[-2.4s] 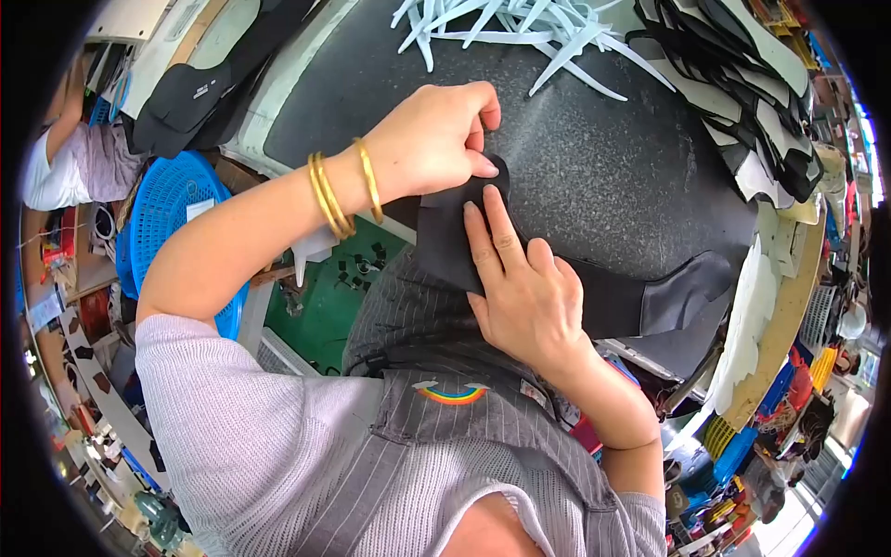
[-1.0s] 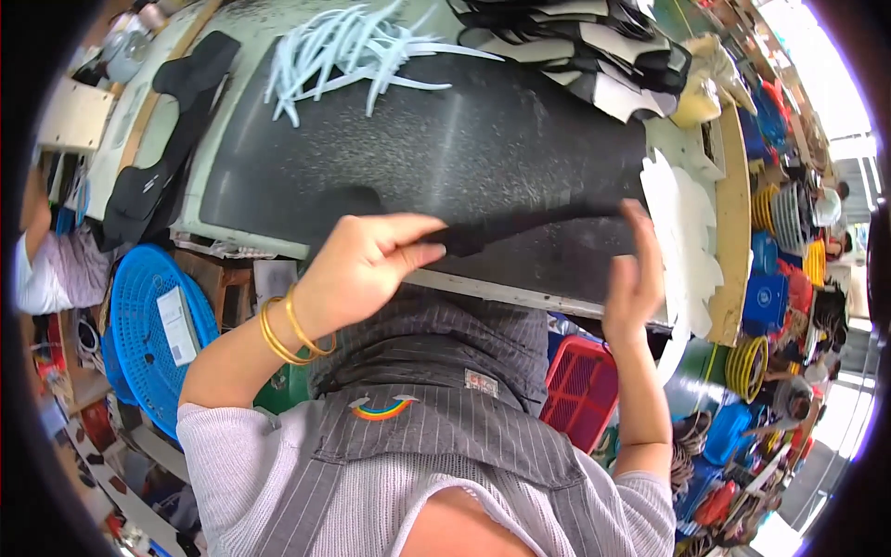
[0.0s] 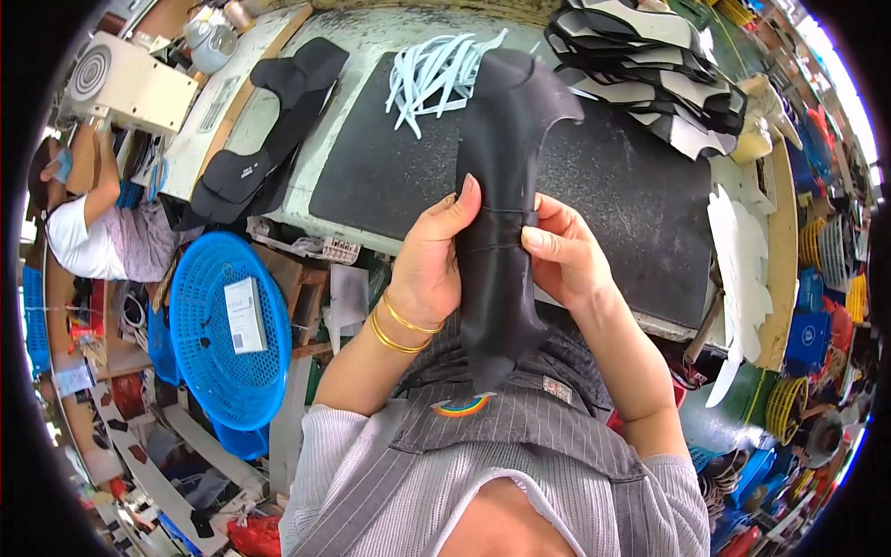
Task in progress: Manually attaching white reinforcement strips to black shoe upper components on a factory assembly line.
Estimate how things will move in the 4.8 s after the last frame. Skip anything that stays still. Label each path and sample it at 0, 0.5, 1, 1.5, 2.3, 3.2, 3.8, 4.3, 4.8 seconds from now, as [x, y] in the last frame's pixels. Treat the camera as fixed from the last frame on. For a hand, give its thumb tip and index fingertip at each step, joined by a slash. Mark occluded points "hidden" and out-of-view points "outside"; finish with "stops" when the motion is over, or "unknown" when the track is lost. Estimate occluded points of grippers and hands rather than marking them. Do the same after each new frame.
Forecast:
black shoe upper: [497, 230] [511, 266] [541, 252] [553, 263] [598, 264] [289, 123] stops
black shoe upper: hidden hidden hidden hidden hidden [662, 26] [685, 52] [587, 249] [549, 249]
left hand: [464, 174]/[505, 190] [504, 206]/[507, 255] [562, 308]/[582, 212] [575, 314]/[593, 228] [587, 285]/[594, 261] [380, 94]/[372, 78] [659, 54]/[668, 26] [547, 252]/[570, 208] [703, 261]/[697, 237]
right hand: [522, 233]/[515, 214] [552, 240]/[528, 231] [610, 239]/[583, 242] [618, 231]/[597, 241] [643, 276]/[620, 251] [685, 168]/[681, 169] [685, 72]/[706, 48] [672, 266]/[683, 247] [748, 223]/[749, 217]

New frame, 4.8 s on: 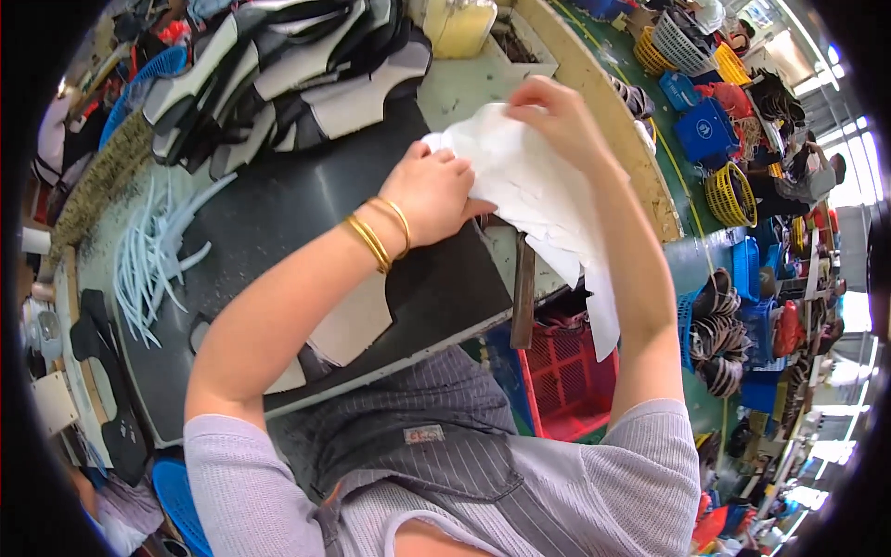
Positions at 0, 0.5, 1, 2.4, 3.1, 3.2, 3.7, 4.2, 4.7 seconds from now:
black shoe upper: [315, 358] [315, 358] [315, 358] [336, 352] [307, 358] [307, 348] [273, 370] [338, 387] [333, 390]
white curved reinforcement piece: [508, 146] [441, 329] [313, 337] [328, 338] [306, 344] [318, 339] [273, 365] [321, 401] [317, 399]
light blue foam strip: hidden hidden hidden hidden hidden hidden [213, 181] [328, 384] [331, 403]
left hand: [482, 207]/[459, 184] [427, 293]/[416, 236] [241, 361]/[265, 332] [305, 367]/[309, 329] [301, 378]/[307, 351] [308, 382]/[311, 353] [265, 379]/[243, 355] [332, 424]/[296, 395] [308, 420]/[279, 402]
right hand: [514, 116]/[513, 107] [460, 279]/[444, 208] [343, 311]/[328, 285] [365, 347]/[329, 323] [311, 332]/[285, 309] [227, 265]/[218, 250] [200, 176]/[199, 178] [304, 392]/[299, 379] [300, 400]/[301, 391]

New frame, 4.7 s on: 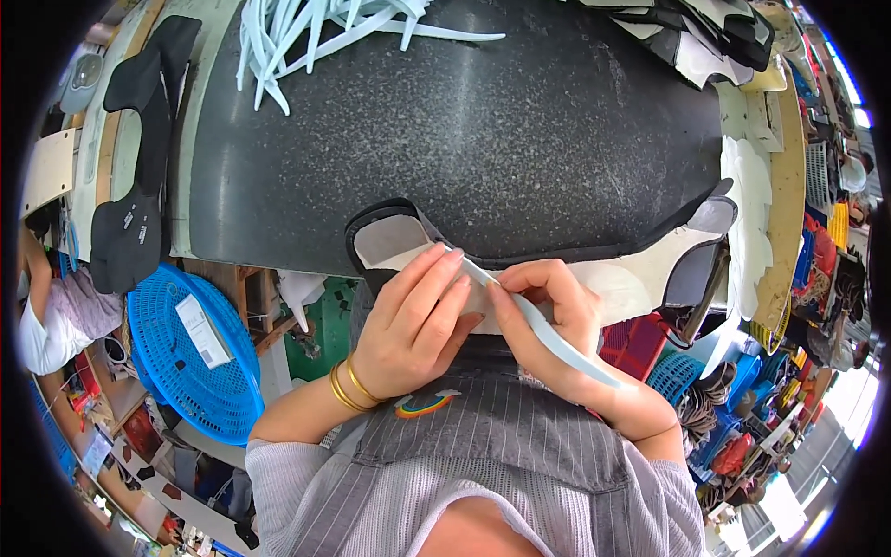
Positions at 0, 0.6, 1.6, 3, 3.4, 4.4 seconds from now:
black shoe upper: [536, 295] [529, 300] [550, 288] [550, 278] [529, 225] [515, 276]
white curved reinforcement piece: [522, 301] [529, 302] [554, 293] [563, 282] [552, 287] hidden
light blue foam strip: [526, 309] [536, 262] [552, 255] [560, 249] hidden hidden
left hand: [465, 312]/[468, 282] [520, 362]/[501, 277] [594, 367]/[593, 278] [543, 306]/[580, 284] [506, 327]/[542, 305] [471, 276]/[482, 243]
right hand: [491, 289]/[509, 281] [559, 273]/[575, 264] [628, 270]/[638, 262] [696, 288]/[699, 286] [579, 263]/[545, 215] [556, 295]/[544, 261]

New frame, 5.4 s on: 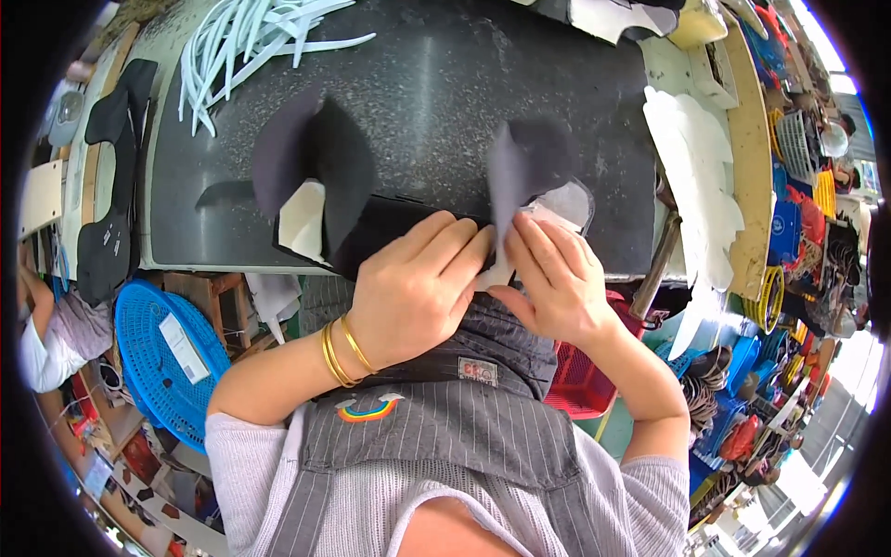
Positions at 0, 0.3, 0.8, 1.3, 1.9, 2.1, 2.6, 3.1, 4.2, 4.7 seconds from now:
black shoe upper: [411, 244] [413, 241] [396, 245] [431, 258] [437, 262] [438, 256] [424, 249] [444, 226] [441, 243] [443, 242]
left hand: [469, 280]/[470, 252] [509, 238]/[496, 231] [499, 263]/[523, 221] [512, 272]/[530, 231] [517, 272]/[535, 226] [524, 271]/[537, 220] [518, 290]/[537, 241] [398, 326]/[405, 311] [299, 221]/[286, 206] [287, 213]/[285, 205]
right hand: [497, 292]/[511, 236] [505, 290]/[524, 229] [509, 280]/[531, 220] [555, 204]/[558, 192] [546, 193]/[559, 187] [550, 189]/[561, 180] [537, 260]/[540, 207] [381, 318]/[384, 236] [383, 294]/[335, 228] [366, 291]/[324, 224]

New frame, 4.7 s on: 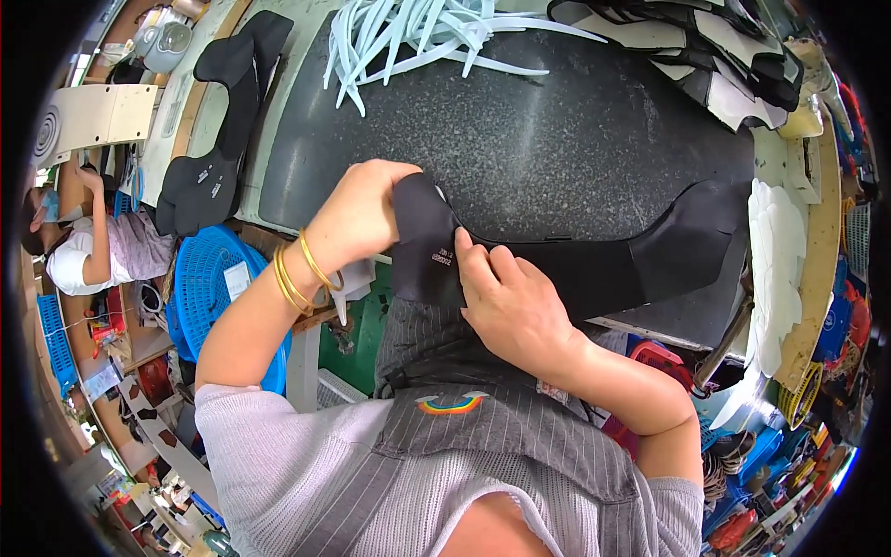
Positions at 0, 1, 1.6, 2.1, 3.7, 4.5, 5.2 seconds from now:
black shoe upper: [564, 278] [569, 275] [566, 279] [560, 280] [540, 238] [241, 107] [224, 115]
left hand: [423, 212]/[420, 204] [448, 209]/[440, 195] [444, 211]/[446, 200] [427, 200]/[413, 153] [489, 235]/[511, 206] [249, 137]/[249, 123] outside
right hand: [476, 304]/[461, 234] [460, 294]/[454, 223] [468, 300]/[450, 225] [473, 309]/[453, 232] [666, 273]/[661, 231] [625, 157]/[610, 173] [723, 5]/outside

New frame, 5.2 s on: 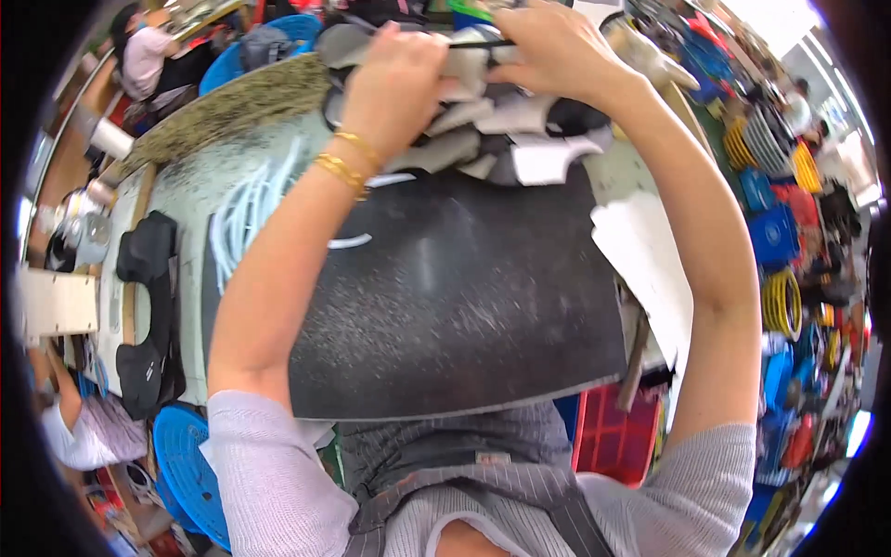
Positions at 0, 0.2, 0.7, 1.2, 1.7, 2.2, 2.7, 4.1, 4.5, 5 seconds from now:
black shoe upper: [471, 63] [510, 214] [439, 364] [431, 350] [431, 350] [431, 350] [431, 350] [446, 346] [446, 382] [455, 377]
white curved reinforcement piece: hidden hidden hidden [662, 294] [630, 435] [466, 312] [438, 359] [442, 340] [442, 382] [453, 378]
left hand: [454, 79]/[445, 45] [447, 213]/[447, 173] [519, 340]/[545, 306] [632, 306]/[647, 257] [626, 399]/[604, 393] [372, 377]/[395, 349] [392, 385]/[381, 386] [407, 364]/[426, 335] [404, 397]/[427, 382] [431, 418]/[443, 385]
right hand: [498, 77]/[514, 36] [533, 246]/[547, 171] [688, 308]/[689, 301] [658, 279]/[671, 272] [621, 420]/[643, 402] [500, 340]/[494, 302] [471, 349]/[463, 319] [471, 352]/[455, 327] [485, 391]/[458, 369] [366, 247]/[363, 234]

